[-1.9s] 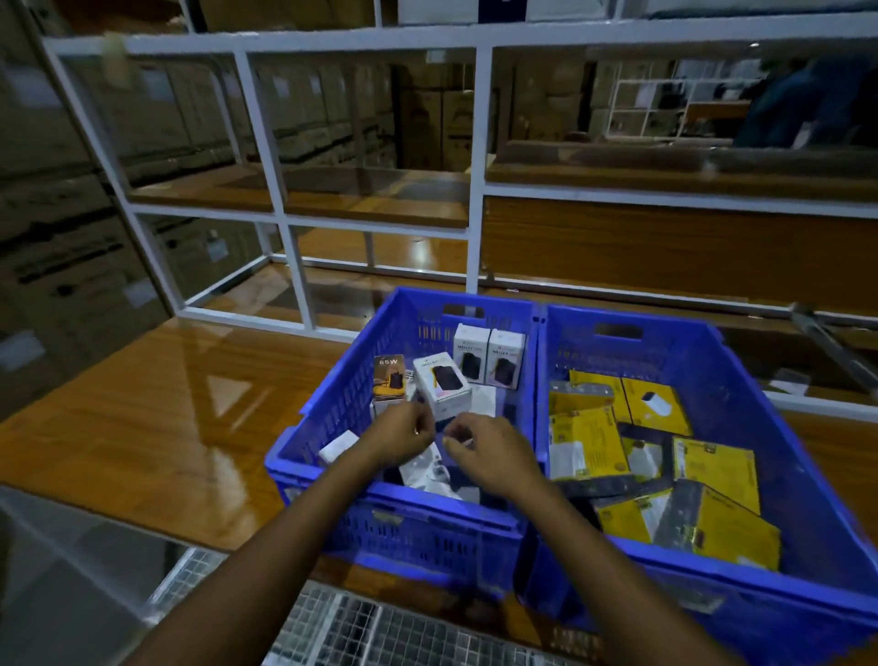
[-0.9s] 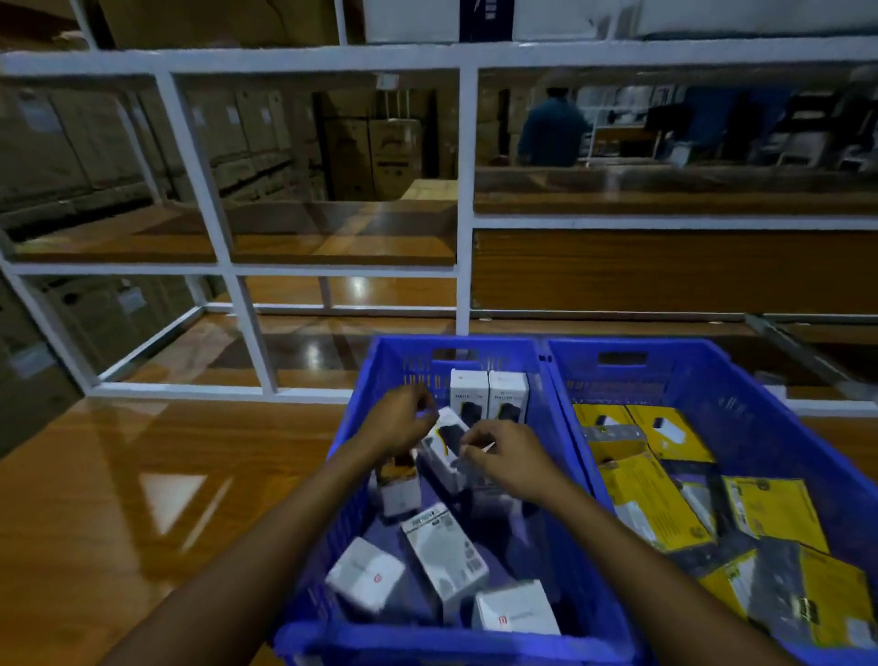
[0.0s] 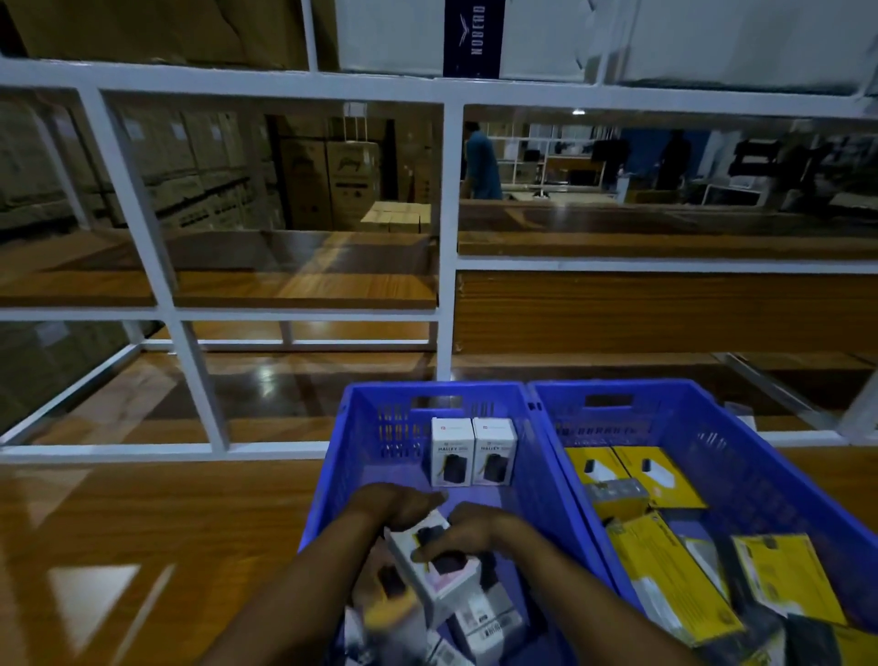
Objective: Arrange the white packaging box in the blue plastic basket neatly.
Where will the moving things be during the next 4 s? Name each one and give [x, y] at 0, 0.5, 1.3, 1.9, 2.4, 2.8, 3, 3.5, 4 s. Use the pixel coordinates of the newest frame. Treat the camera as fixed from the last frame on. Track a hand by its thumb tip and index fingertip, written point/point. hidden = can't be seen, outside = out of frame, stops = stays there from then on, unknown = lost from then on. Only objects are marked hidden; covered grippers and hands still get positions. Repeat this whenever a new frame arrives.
white Halley 20K power bank box: [434, 564] [449, 499] [434, 433] [414, 435] [432, 439] [417, 463] [404, 459] [399, 434] [409, 446]
left hand: [454, 482]/[417, 496] [422, 415]/[439, 469] [410, 402]/[423, 399] [409, 427]/[426, 436] [405, 411]/[417, 426] [403, 437]/[410, 448] [386, 441]/[391, 441] [372, 413]/[390, 424] [386, 440]/[402, 440]
right hand: [406, 553]/[450, 551] [422, 480]/[434, 470] [461, 415]/[447, 415] [392, 468]/[438, 396] [453, 426]/[439, 434] [435, 449]/[433, 459] [418, 468]/[437, 417] [414, 457]/[414, 399] [448, 455]/[430, 416]

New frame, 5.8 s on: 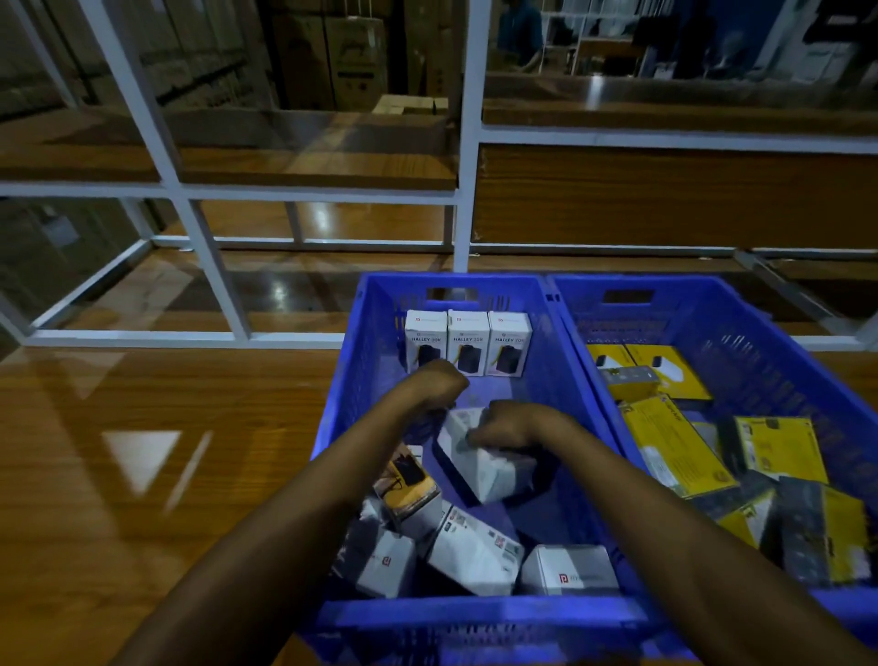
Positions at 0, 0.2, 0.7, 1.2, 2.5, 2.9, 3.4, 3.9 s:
white Halley 20K power bank box: [484, 455] [488, 395] [468, 328] [498, 332] [503, 316] [497, 332] [490, 337] [477, 368]
left hand: [463, 382]/[460, 392] [461, 338]/[462, 356] [439, 313]/[463, 331] [470, 323]/[477, 317] [458, 304]/[472, 302] [465, 309]/[469, 314] [449, 325]/[458, 321] [446, 346]/[463, 348]
right hand: [458, 448]/[493, 454] [493, 364]/[496, 389] [544, 303]/[504, 331] [518, 313]/[496, 323] [523, 329]/[505, 329] [516, 321]/[478, 342] [494, 364]/[512, 319] [481, 396]/[492, 343]

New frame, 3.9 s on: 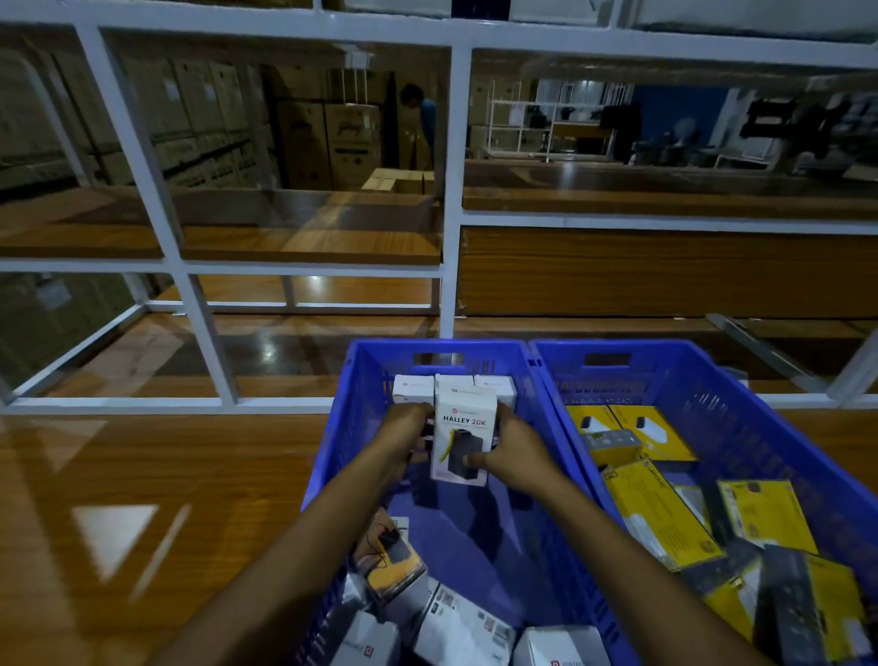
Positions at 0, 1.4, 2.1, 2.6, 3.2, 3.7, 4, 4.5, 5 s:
white Halley 20K power bank box: [462, 434] [498, 416] [496, 415] [503, 418] stops
white Halley 20K power bank box: [390, 562] [390, 562] [390, 562] [390, 562] [409, 517] [465, 398] [476, 391] [461, 386] [460, 388]
left hand: [431, 412]/[448, 413] [471, 426]/[476, 423] [460, 425]/[466, 432] [407, 490]/[418, 489] [403, 438]/[402, 450] [429, 353]/[451, 367] [442, 361]/[465, 370] [438, 396]/[463, 395] [433, 384]/[457, 391]
right hand: [467, 463]/[477, 408] [496, 454]/[495, 431] [491, 452]/[492, 426] [412, 530]/[430, 529] [414, 507]/[428, 500] [481, 418]/[466, 413] [490, 412]/[471, 406] [441, 424]/[483, 370] [439, 422]/[491, 361]

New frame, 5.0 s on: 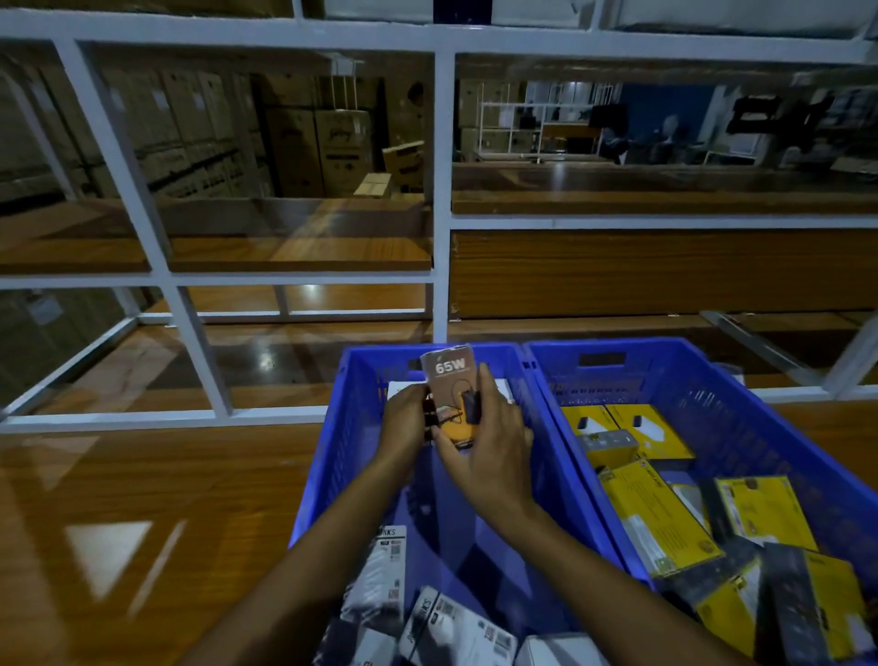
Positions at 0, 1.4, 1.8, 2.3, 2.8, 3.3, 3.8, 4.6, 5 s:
white Halley 20K power bank box: [453, 395] [467, 407] [457, 450] [447, 418] [446, 422] [450, 430] [452, 439] stops
white Halley 20K power bank box: [379, 577] [379, 577] [379, 577] [379, 577] [379, 577] [379, 577] [379, 577] [426, 482] [465, 407]
left hand: [427, 391]/[451, 397] [420, 407]/[430, 399] [420, 433]/[435, 439] [424, 417]/[443, 410] [422, 426]/[424, 421] [424, 430]/[434, 422] [393, 492]/[394, 504] [432, 417]/[421, 436] [439, 367]/[449, 381]
right hand: [433, 430]/[484, 367] [479, 444]/[478, 398] [463, 466]/[467, 408] [460, 434]/[462, 391] [481, 433]/[472, 423] [458, 458]/[470, 403] [401, 508]/[415, 491] [450, 453]/[450, 458] [479, 390]/[470, 396]

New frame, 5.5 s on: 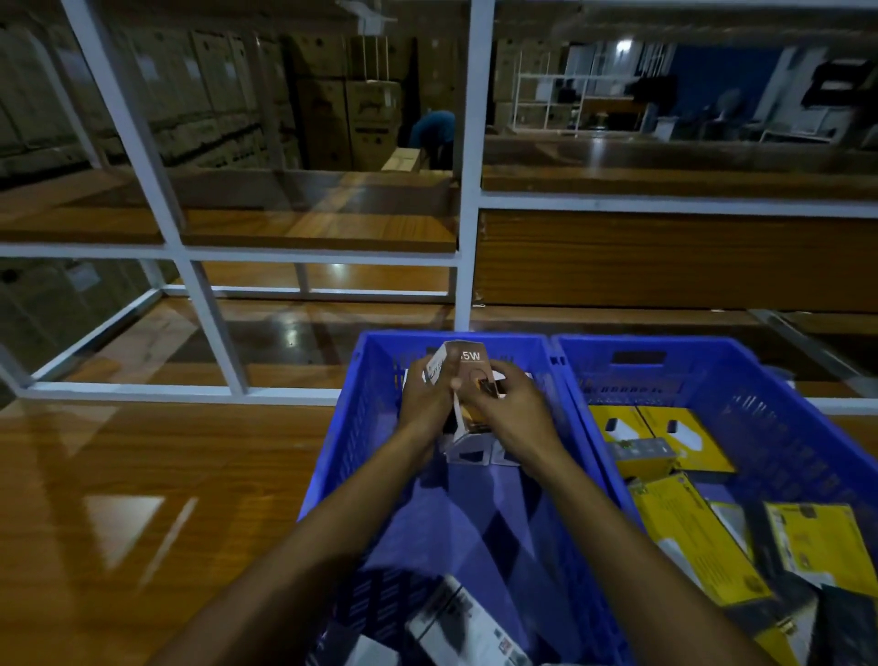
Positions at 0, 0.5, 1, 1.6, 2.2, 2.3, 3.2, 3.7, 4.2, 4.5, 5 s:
white Halley 20K power bank box: [462, 389] [483, 387] [487, 380] [487, 379] [464, 394] [458, 395] [424, 407] [422, 424] [425, 428] [424, 435] [424, 435]
left hand: [459, 342]/[457, 356] [450, 351]/[456, 341] [458, 374]/[459, 339] [458, 363]/[457, 357] [443, 391]/[459, 393] [435, 392]/[448, 391] [381, 365]/[414, 395] [395, 368]/[433, 401] [400, 367]/[420, 392] [426, 377]/[411, 398] [455, 508]/[440, 519]
right hand: [456, 377]/[470, 369] [503, 378]/[477, 378] [489, 413]/[494, 362] [511, 373]/[486, 381] [478, 371]/[485, 377] [479, 371]/[485, 379] [436, 421]/[437, 371] [447, 442]/[446, 387] [443, 446]/[455, 386] [445, 472]/[452, 435] [452, 597]/[478, 561]

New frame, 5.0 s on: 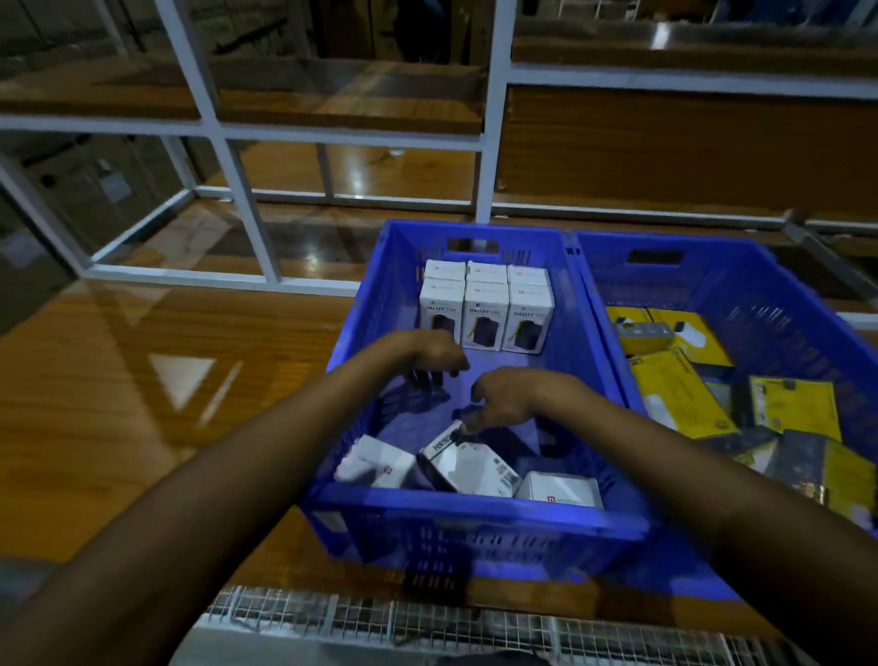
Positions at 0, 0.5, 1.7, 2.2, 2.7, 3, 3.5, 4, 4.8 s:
white Halley 20K power bank box: [469, 464] [453, 450] [458, 326] [473, 286] [491, 271] [490, 270] [455, 277] [470, 280] [488, 302]
left hand: [467, 364]/[453, 377] [443, 404]/[437, 407] [443, 288]/[441, 298] [440, 251]/[448, 253] [462, 235]/[486, 253] [459, 233]/[478, 250] [453, 253]/[478, 265] [458, 250]/[477, 265] [449, 296]/[469, 256]
right hand: [460, 428]/[484, 411] [459, 491]/[501, 482] [494, 295]/[473, 315] [505, 263]/[482, 270] [519, 251]/[497, 258] [522, 252]/[502, 257] [467, 269]/[488, 229] [511, 267]/[497, 264] [494, 315]/[506, 263]

